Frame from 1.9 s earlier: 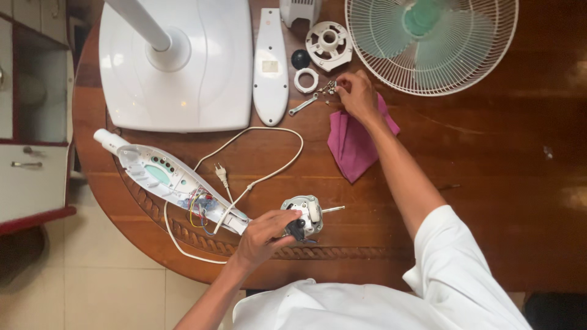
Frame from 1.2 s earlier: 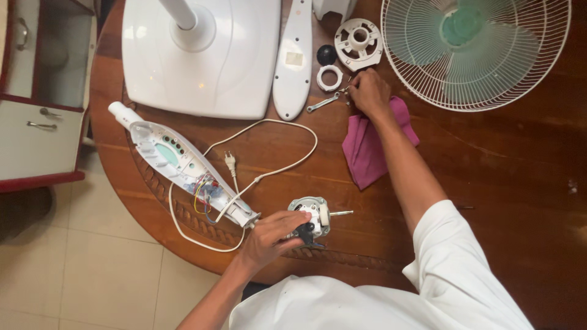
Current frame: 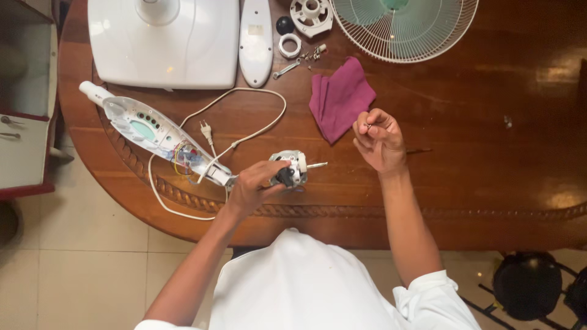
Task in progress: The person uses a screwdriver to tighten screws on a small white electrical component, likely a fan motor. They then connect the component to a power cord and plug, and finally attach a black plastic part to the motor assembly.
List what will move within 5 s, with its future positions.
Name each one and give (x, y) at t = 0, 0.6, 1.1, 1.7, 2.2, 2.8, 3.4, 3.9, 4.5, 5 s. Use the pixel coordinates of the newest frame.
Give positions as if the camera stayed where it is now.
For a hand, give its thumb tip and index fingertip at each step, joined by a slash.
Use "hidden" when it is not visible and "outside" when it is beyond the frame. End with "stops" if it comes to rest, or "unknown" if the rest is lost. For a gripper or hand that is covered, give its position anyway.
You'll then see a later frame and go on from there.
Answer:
small fan motor with shaft: (289, 168) (284, 170) (288, 159) (285, 155) stops
black plastic capacitor block: (284, 176) (282, 180) (286, 176) (282, 171) (283, 169) (282, 168) (284, 166) (286, 166) (286, 167) (281, 164)
small metal screw: (368, 126) (341, 96) (319, 57) hidden hidden hidden hidden hidden hidden hidden
small metal screw: hidden hidden hidden hidden (313, 54) (323, 50) (331, 51) (341, 59) hidden hidden
left hand: (283, 187)/(286, 163) (281, 188)/(285, 165) (285, 187)/(286, 159) (282, 184)/(280, 153) (283, 182)/(281, 151) (284, 180)/(281, 151) (286, 178)/(282, 151) (288, 179)/(284, 151) (288, 176)/(286, 151) (285, 173)/(280, 149)
right hand: (373, 129)/(372, 122) (345, 100)/(345, 96) (322, 60)/(323, 57) (317, 64)/(318, 60) (315, 56)/(313, 49) (328, 48)/(327, 47) (337, 47)/(335, 45) (347, 49)/(345, 50) (323, 70)/(327, 45) (320, 71)/(323, 53)

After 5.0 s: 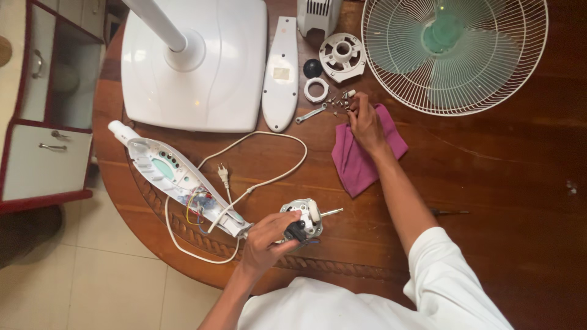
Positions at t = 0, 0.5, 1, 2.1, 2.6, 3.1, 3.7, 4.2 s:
small fan motor with shaft: (303, 217) (302, 219) (302, 220) (305, 230) (306, 236) (299, 242) stops
black plastic capacitor block: (295, 231) (297, 233) (298, 235) (298, 239) (296, 238) (295, 247) (296, 243) (290, 232)
small metal screw: hidden hidden (334, 102) (396, 197) (330, 230) (314, 225) (308, 234) (301, 218)
left hand: (299, 240)/(296, 217) (299, 245)/(297, 220) (299, 246)/(298, 219) (299, 248)/(302, 225) (296, 249)/(299, 226) (295, 255)/(297, 235) (298, 254)/(299, 232) (293, 242)/(294, 217)
right hand: (350, 112)/(355, 97) (351, 116)/(357, 98) (334, 106)/(338, 100) (405, 199)/(401, 195) (342, 228)/(336, 219) (318, 230)/(316, 224) (310, 240)/(313, 233) (303, 226)/(307, 217)

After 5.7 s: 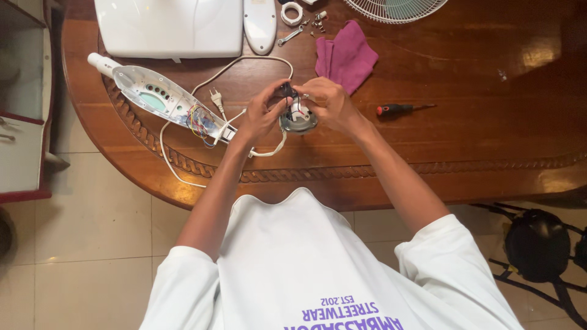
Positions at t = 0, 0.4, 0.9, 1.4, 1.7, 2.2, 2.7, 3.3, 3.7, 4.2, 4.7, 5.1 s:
small fan motor with shaft: (299, 116) (299, 115) (304, 117) (306, 118) (311, 120) (311, 122) stops
black plastic capacitor block: (287, 92) (288, 92) (294, 97) (299, 100) (305, 102) (306, 106) (307, 108) (311, 114) stops
red and black screwdriver: (399, 109) (399, 109) (399, 109) (399, 109) (399, 109) (399, 109) (399, 109) (399, 109) (399, 113) (402, 111) (426, 56) (356, 60)
small metal screw: (296, 93) (294, 91) (301, 92) (307, 97) (313, 98) (315, 101) (315, 103) hidden hidden hidden hidden hidden
left hand: (289, 100)/(288, 81) (292, 105)/(289, 81) (300, 109)/(297, 84) (303, 110)/(303, 87) (310, 114)/(311, 91) (311, 118)/(311, 95) (311, 119)/(313, 96) (316, 126)/(317, 105) (315, 129)/(318, 106) stops
right hand: (303, 104)/(294, 86) (306, 103)/(295, 87) (307, 98)/(303, 88) (312, 99)/(309, 93) (319, 102)/(314, 93) (321, 105)/(316, 97) (319, 108)/(318, 100) (355, 105)/(352, 93) (384, 134)/(390, 104) (397, 110)/(406, 97) (423, 36)/(417, 37) (354, 42)/(344, 45)

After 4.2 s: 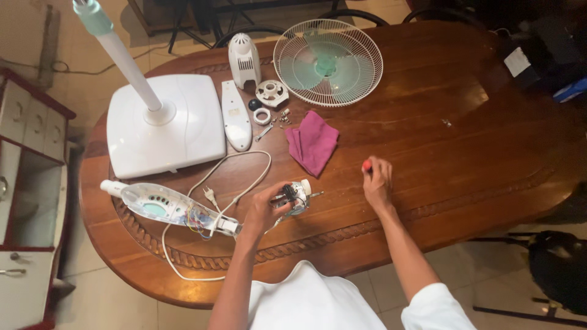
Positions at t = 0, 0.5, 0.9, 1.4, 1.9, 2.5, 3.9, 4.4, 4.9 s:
red and black screwdriver: (369, 169) (356, 130) (301, 146) (299, 145) (303, 141) (302, 141) (279, 159) (281, 163) (299, 161)
right hand: (365, 169)/(369, 157) (350, 118)/(348, 118) (298, 134)/(295, 136) (304, 132)/(297, 136) (313, 126)/(303, 130) (316, 124)/(303, 129) (278, 160)/(269, 137) (282, 173)/(270, 153) (289, 176)/(304, 147)

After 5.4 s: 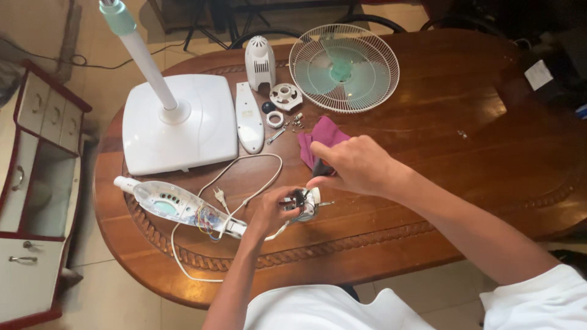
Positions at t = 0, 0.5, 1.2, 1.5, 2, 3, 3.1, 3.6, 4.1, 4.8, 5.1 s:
black plastic capacitor block: (297, 198) (299, 195) (299, 196) (305, 193) (303, 190) (306, 194) (306, 192) (305, 185) (307, 181) (306, 188) (306, 187)
red and black screwdriver: (321, 168) (318, 169) (324, 170) (326, 162) (328, 155) (315, 165) (319, 160) (310, 161) (326, 152) (324, 163) (328, 160)
left hand: (302, 209)/(303, 188) (301, 206)/(305, 186) (301, 205)/(306, 187) (302, 205)/(308, 185) (303, 204)/(309, 185) (302, 192)/(310, 190) (301, 190)/(310, 190) (299, 178)/(307, 180) stops
right hand: (315, 186)/(326, 159) (319, 187)/(312, 163) (332, 184)/(321, 172) (315, 169)/(333, 147) (319, 166)/(332, 140) (307, 162)/(306, 163) (309, 162)/(309, 166) (318, 146)/(301, 162) (334, 128)/(322, 152) (316, 159)/(317, 172) (322, 145)/(322, 163)

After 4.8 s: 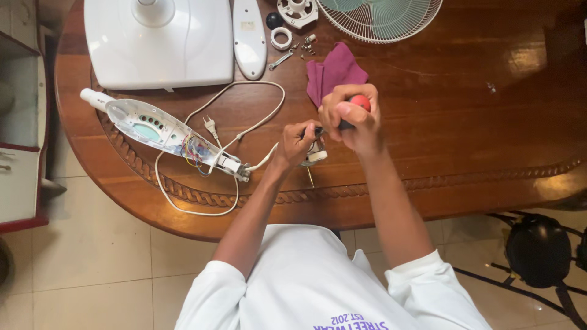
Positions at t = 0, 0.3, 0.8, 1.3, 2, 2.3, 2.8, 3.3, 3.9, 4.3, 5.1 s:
black plastic capacitor block: (316, 132) (315, 131) (316, 133) (317, 135) (314, 138) (317, 136) (315, 131) (311, 130) (303, 123) (309, 125) (313, 127)
red and black screwdriver: (350, 112) (354, 107) (342, 118) (344, 115) (345, 118) (350, 112) (357, 107) (340, 102) (345, 97) (335, 108) (342, 105)
left hand: (315, 124)/(325, 131) (312, 123)/(323, 131) (313, 127)/(320, 134) (313, 128)/(320, 131) (313, 128)/(320, 136) (313, 129)/(321, 135) (310, 123)/(320, 129) (308, 119)/(318, 129) (296, 114)/(311, 124) (302, 116)/(314, 125) (300, 112)/(322, 123)
right hand: (342, 107)/(339, 122) (351, 87)/(346, 110) (347, 98)/(333, 115) (341, 96)/(332, 115) (338, 103)/(337, 125) (350, 82)/(342, 108) (356, 75)/(347, 104) (334, 100)/(341, 87) (325, 97)/(346, 63) (319, 117)/(326, 94) (334, 117)/(328, 85)

